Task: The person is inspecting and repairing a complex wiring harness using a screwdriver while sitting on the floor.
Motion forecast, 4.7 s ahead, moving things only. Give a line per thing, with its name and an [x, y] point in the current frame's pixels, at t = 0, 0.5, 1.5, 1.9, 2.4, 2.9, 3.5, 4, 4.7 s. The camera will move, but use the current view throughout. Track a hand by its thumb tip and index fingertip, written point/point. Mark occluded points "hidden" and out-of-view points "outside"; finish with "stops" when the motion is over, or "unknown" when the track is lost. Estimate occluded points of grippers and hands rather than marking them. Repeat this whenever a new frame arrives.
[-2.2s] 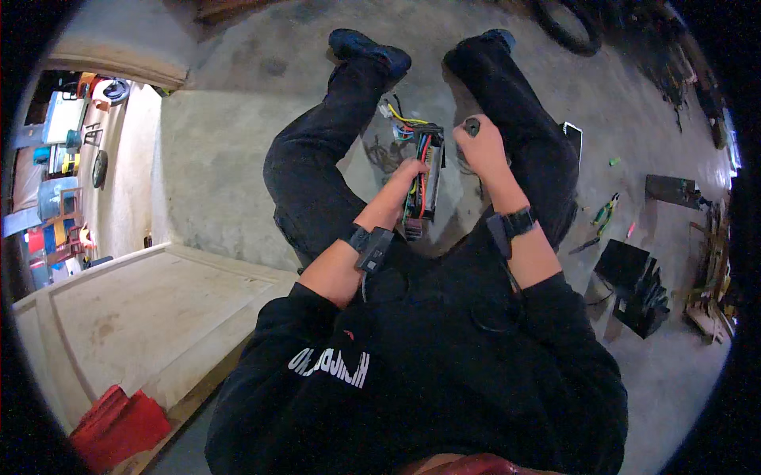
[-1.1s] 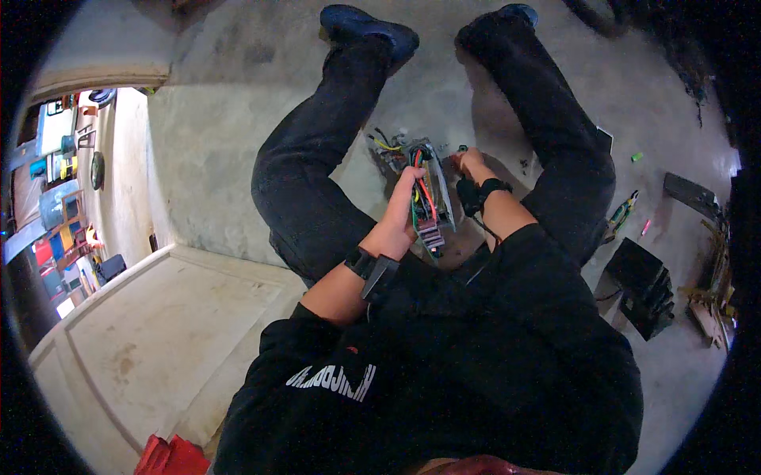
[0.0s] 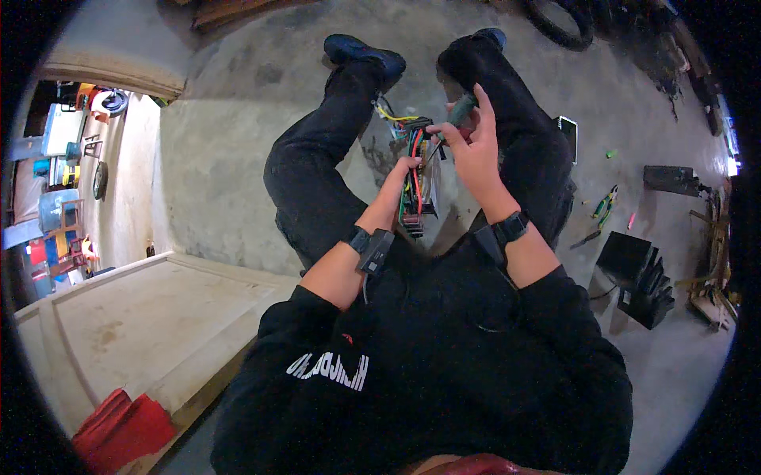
dark green-handled screwdriver: [458, 114] [447, 119] [449, 128] [447, 131] [449, 130] [443, 130] stops
left hand: [418, 158]/[432, 166] [421, 165]/[430, 172] [433, 173]/[434, 172] stops
right hand: [446, 127]/[475, 90] [435, 133]/[454, 96] [450, 124]/[447, 107] [450, 125]/[445, 107] [453, 121]/[448, 106] [443, 127]/[439, 109] [443, 125]/[435, 108] stops

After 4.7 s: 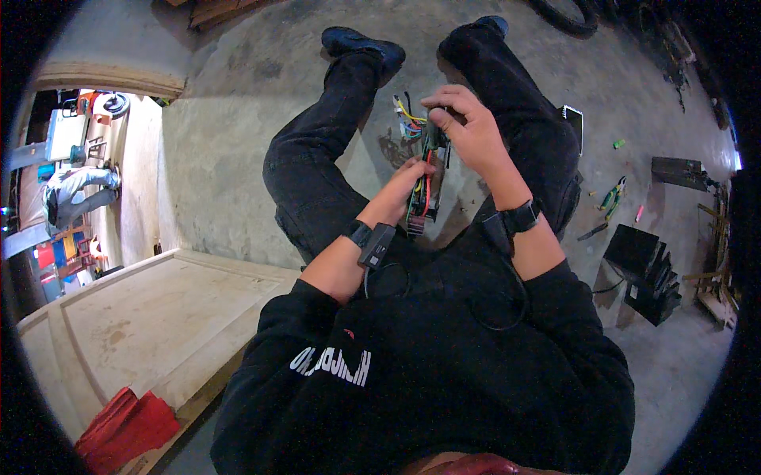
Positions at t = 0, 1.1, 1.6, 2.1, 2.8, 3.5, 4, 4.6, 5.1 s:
dark green-handled screwdriver: [434, 123] [433, 124] [430, 123] [432, 124] [432, 122] [427, 127] [507, 109] [430, 153] [432, 154]
right hand: [435, 114]/[426, 99] [433, 115]/[426, 103] [431, 114]/[424, 100] [433, 113]/[426, 100] [430, 115]/[424, 99] [423, 126]/[416, 109] [497, 81]/[493, 77] [429, 163]/[429, 146] [428, 165]/[431, 147]

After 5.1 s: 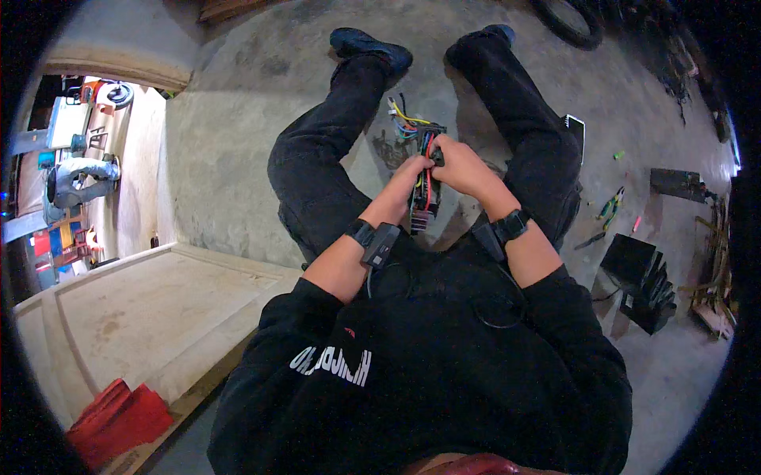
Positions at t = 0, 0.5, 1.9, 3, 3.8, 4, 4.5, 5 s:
controller circuit board with colored wiring harness: [426, 178] [425, 178] [418, 173] [414, 163] [402, 130] [390, 126] [394, 130] [390, 138]
dark green-handled screwdriver: [438, 157] [439, 156] [462, 170] [480, 153] [446, 188] stops
left hand: [429, 162]/[435, 164] [430, 161]/[436, 164] [417, 147]/[431, 155] [409, 141]/[428, 147] [393, 120]/[394, 107] [382, 117]/[377, 103] [353, 107]/[392, 103] [344, 112]/[382, 104]
right hand: [433, 168]/[437, 150] [433, 168]/[435, 149] [443, 160]/[443, 165] [461, 134]/[462, 136] [431, 172]/[431, 170] [415, 175]/[427, 168] [410, 187]/[430, 173] [414, 194]/[435, 179]

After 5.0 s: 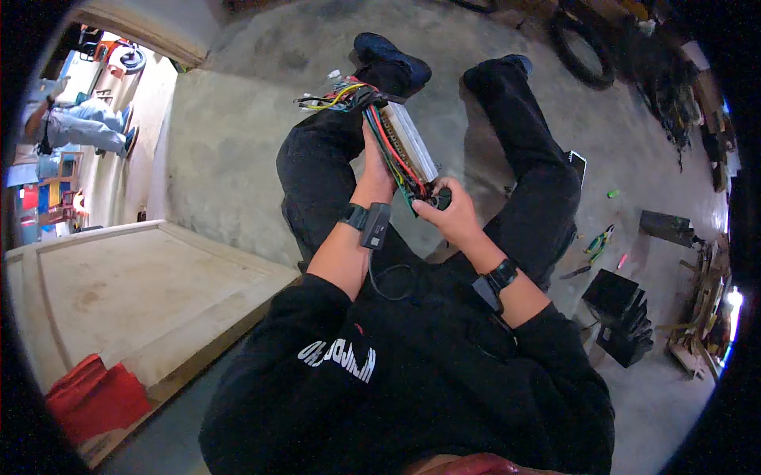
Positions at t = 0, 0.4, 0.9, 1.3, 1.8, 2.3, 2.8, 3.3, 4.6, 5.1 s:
controller circuit board with colored wiring harness: [400, 147] [403, 159] [421, 178] [418, 179] [422, 182] stops
dark green-handled screwdriver: [442, 201] [530, 146] [476, 153] [463, 152] [463, 153] [451, 154] [450, 158] [456, 166] [451, 165] [444, 167]
left hand: [360, 114]/[397, 113] [375, 115]/[411, 122] [420, 131]/[446, 144] [427, 135]/[451, 137] [415, 134]/[447, 148] [423, 138]/[448, 151] [426, 142]/[447, 159] stops
right hand: [415, 206]/[437, 194] [508, 141]/[536, 117] [456, 162]/[493, 125] [442, 160]/[471, 126] [443, 162]/[470, 128] [437, 164]/[452, 131] [450, 161]/[449, 140] [452, 166]/[449, 147] [453, 169]/[452, 149] [444, 176]/[443, 157]

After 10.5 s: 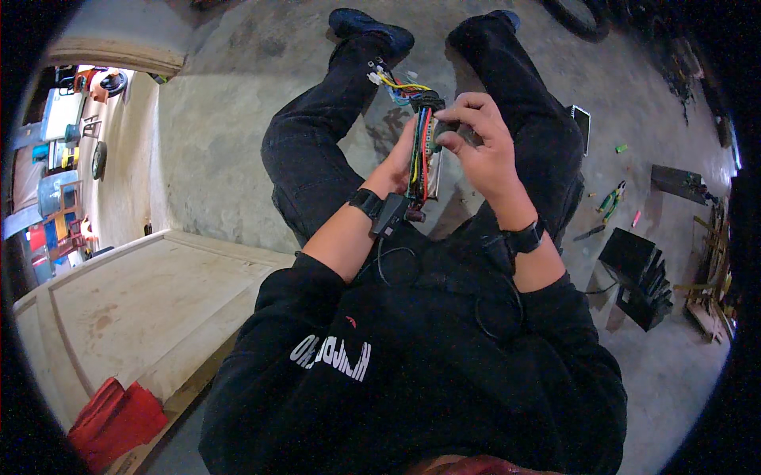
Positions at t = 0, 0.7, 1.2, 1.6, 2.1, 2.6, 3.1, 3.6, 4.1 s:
dark green-handled screwdriver: [445, 133] [442, 133] [470, 126] [428, 154] stops
right hand: [445, 133]/[439, 112] [438, 137]/[438, 113] [453, 129]/[457, 112] [427, 163]/[427, 142] [426, 165]/[429, 145] stops

